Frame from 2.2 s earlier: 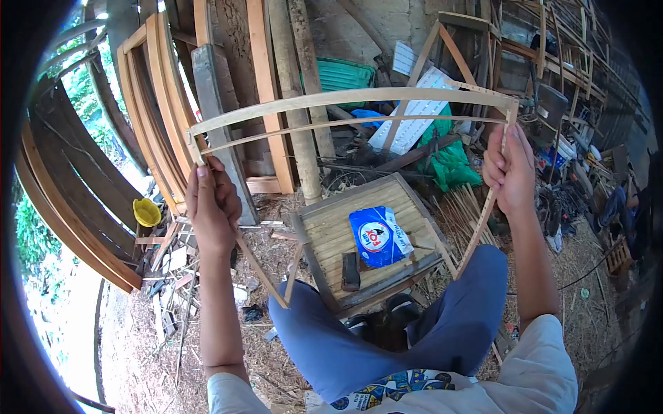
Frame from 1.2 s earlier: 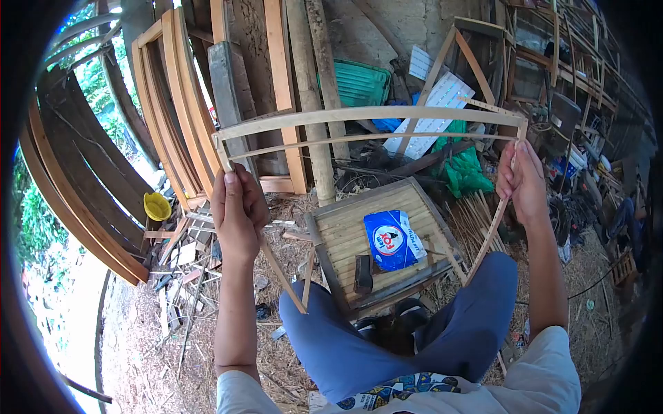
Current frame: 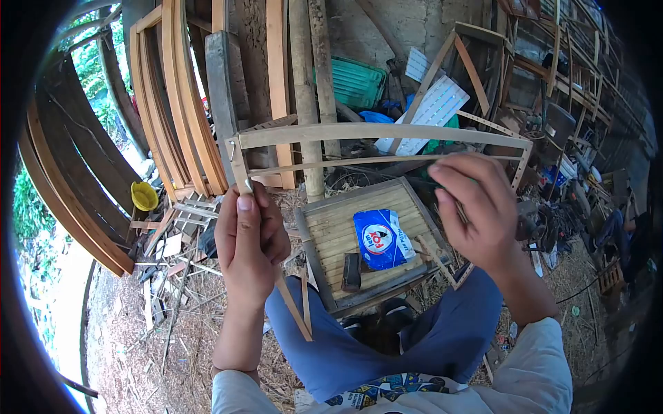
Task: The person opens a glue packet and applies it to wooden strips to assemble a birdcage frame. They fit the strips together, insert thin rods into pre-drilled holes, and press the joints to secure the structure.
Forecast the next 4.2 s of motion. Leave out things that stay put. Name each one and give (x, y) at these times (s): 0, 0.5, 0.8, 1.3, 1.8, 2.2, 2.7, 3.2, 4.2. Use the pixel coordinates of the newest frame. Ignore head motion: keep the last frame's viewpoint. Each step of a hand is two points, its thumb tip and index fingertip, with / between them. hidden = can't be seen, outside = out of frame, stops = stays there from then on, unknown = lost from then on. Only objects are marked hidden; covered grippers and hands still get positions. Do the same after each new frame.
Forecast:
wooden birdcage frame: (378, 130) (376, 133) (382, 133) (383, 133) (384, 134) (397, 133) (418, 131) (408, 117) (375, 117)
right hand: (446, 188)/(440, 169) (446, 172)/(424, 145) (450, 172)/(431, 153) (449, 172)/(437, 158) (453, 172)/(441, 151) (537, 178)/(542, 168) (523, 166)/(512, 164) (530, 155)/(515, 155) (534, 153)/(520, 157)

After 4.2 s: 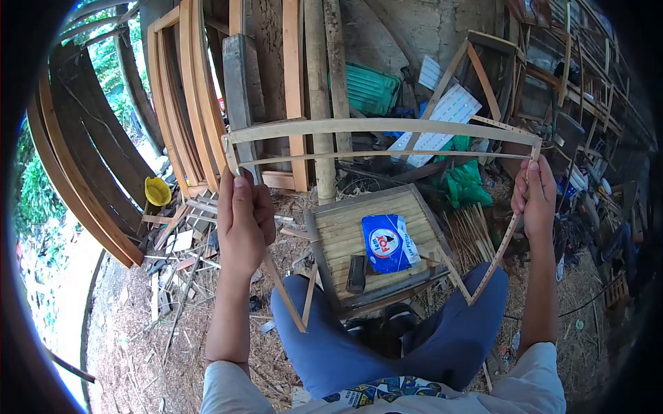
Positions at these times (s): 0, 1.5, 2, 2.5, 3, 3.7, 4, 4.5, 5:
wooden birdcage frame: (378, 124) (383, 105) (384, 82) (363, 55) (416, 74) (416, 127) (408, 156) (409, 171) (413, 157)
left hand: (239, 176)/(252, 187) (203, 165)/(228, 160) (190, 155)/(206, 145) (167, 148)/(178, 143) (188, 116)/(229, 114) (246, 129)/(280, 138) (257, 138)/(274, 146) (264, 148)/(279, 156) (268, 122)/(296, 130)
right hand: (535, 161)/(522, 165) (529, 154)/(515, 135) (543, 151)/(528, 126) (535, 121)/(518, 101) (548, 111)/(524, 115) (541, 127)/(521, 127) (539, 134)/(521, 128) (539, 139)/(521, 138) (532, 144)/(509, 146)

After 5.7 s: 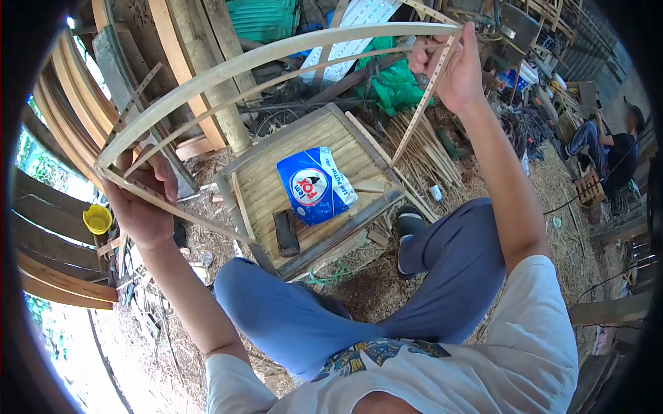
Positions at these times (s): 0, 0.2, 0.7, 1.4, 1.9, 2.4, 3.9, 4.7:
wooden birdcage frame: (264, 54) (266, 50) (275, 51) (245, 35) (245, 49) (255, 50) (275, 1) (282, 47)
left hand: (99, 174)/(141, 132) (132, 209)/(176, 165) (175, 199)/(208, 191) (147, 223)/(178, 208) (151, 222)/(180, 210) (156, 224)/(185, 210) (380, 215)/(383, 206) (373, 236)/(377, 225)
right hand: (473, 24)/(423, 37) (477, 35)/(413, 41) (464, 54)/(405, 71) (489, 38)/(429, 47) (454, 43)/(417, 58) (395, 109)/(384, 96) (439, 193)/(442, 185) (514, 179)/(515, 171)

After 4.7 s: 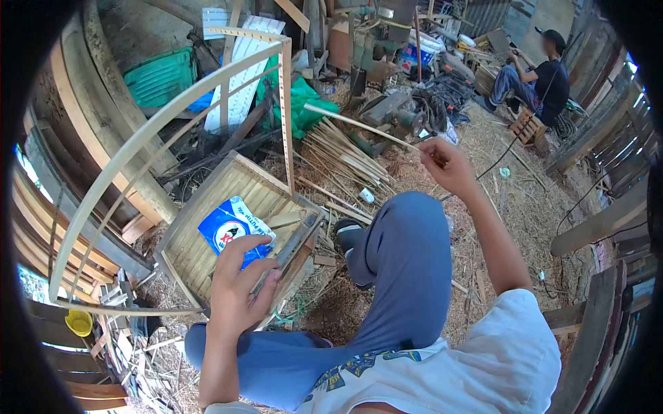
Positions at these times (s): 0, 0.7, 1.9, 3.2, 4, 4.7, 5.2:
wooden birdcage frame: (157, 123) (134, 151) (134, 151) (134, 170) stops
thin bamboo rod: (373, 130) (223, 243) (153, 247) (140, 238) stops
left hand: (275, 277)/(273, 266) (127, 352)/(140, 344) (91, 341)/(84, 313) (93, 313)/(74, 308) stops
right hand: (424, 159)/(422, 150) (248, 231)/(242, 227) (213, 188)/(203, 189) (201, 185)/(182, 184) (197, 183)/(179, 183) (202, 180)/(184, 181) (195, 185)/(181, 184)

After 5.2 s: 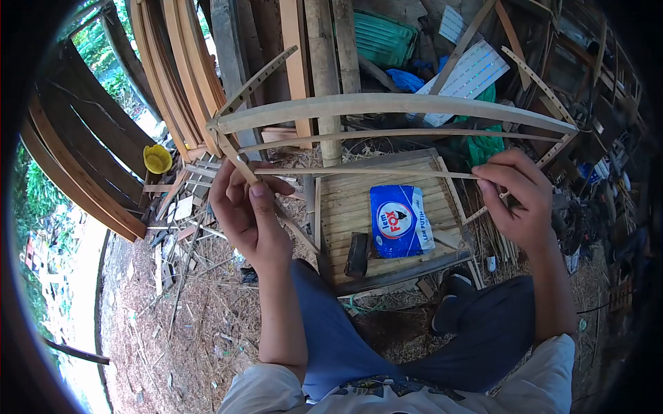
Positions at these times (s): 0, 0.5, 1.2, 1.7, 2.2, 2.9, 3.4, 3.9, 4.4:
wooden birdcage frame: (385, 103) (391, 103) (431, 105) (435, 105) (432, 103) (433, 102) (415, 92) (405, 84) (406, 86)
thin bamboo rod: (388, 172) (390, 172) (445, 165) (450, 182) (444, 191) (441, 190) (415, 252) (416, 228) (421, 221)
left hand: (254, 185)/(229, 158) (251, 186)/(228, 161) (252, 188)/(229, 162) (229, 201)/(224, 166) (255, 189)/(241, 161) (251, 189)/(250, 162) (263, 218)/(299, 187) (276, 223)/(287, 209) (275, 220)/(281, 213)
right hand: (484, 179)/(482, 170) (482, 180)/(479, 172) (491, 175)/(487, 162) (497, 184)/(493, 173) (486, 188)/(483, 176) (489, 186)/(486, 176) (444, 247)/(433, 241) (458, 227)/(445, 219) (469, 218)/(456, 210)

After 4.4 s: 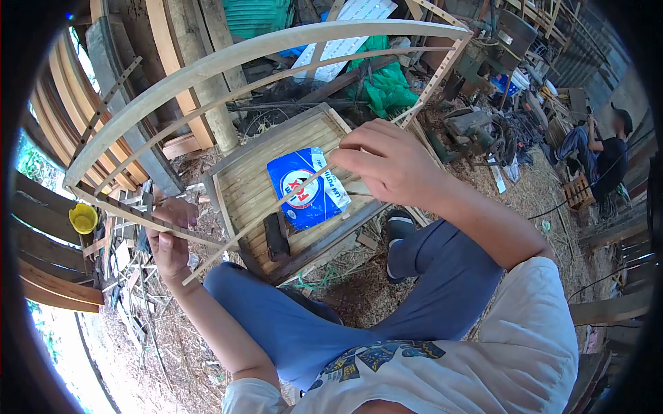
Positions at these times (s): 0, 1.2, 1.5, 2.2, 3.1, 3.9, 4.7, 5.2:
wooden birdcage frame: (249, 50) (236, 45) (230, 47) (228, 48) (229, 48) (229, 44) (239, 47) (242, 48)
thin bamboo rod: (304, 184) (311, 219) (312, 211) (308, 205) (304, 203) (294, 190) (291, 185) (286, 181)
right hand: (360, 162)/(337, 160) (344, 208)/(326, 206) (346, 197)/(330, 197) (348, 189)/(331, 186) (343, 186)/(331, 183) (343, 173)/(321, 170) (340, 172)/(321, 166) (343, 169)/(319, 161)

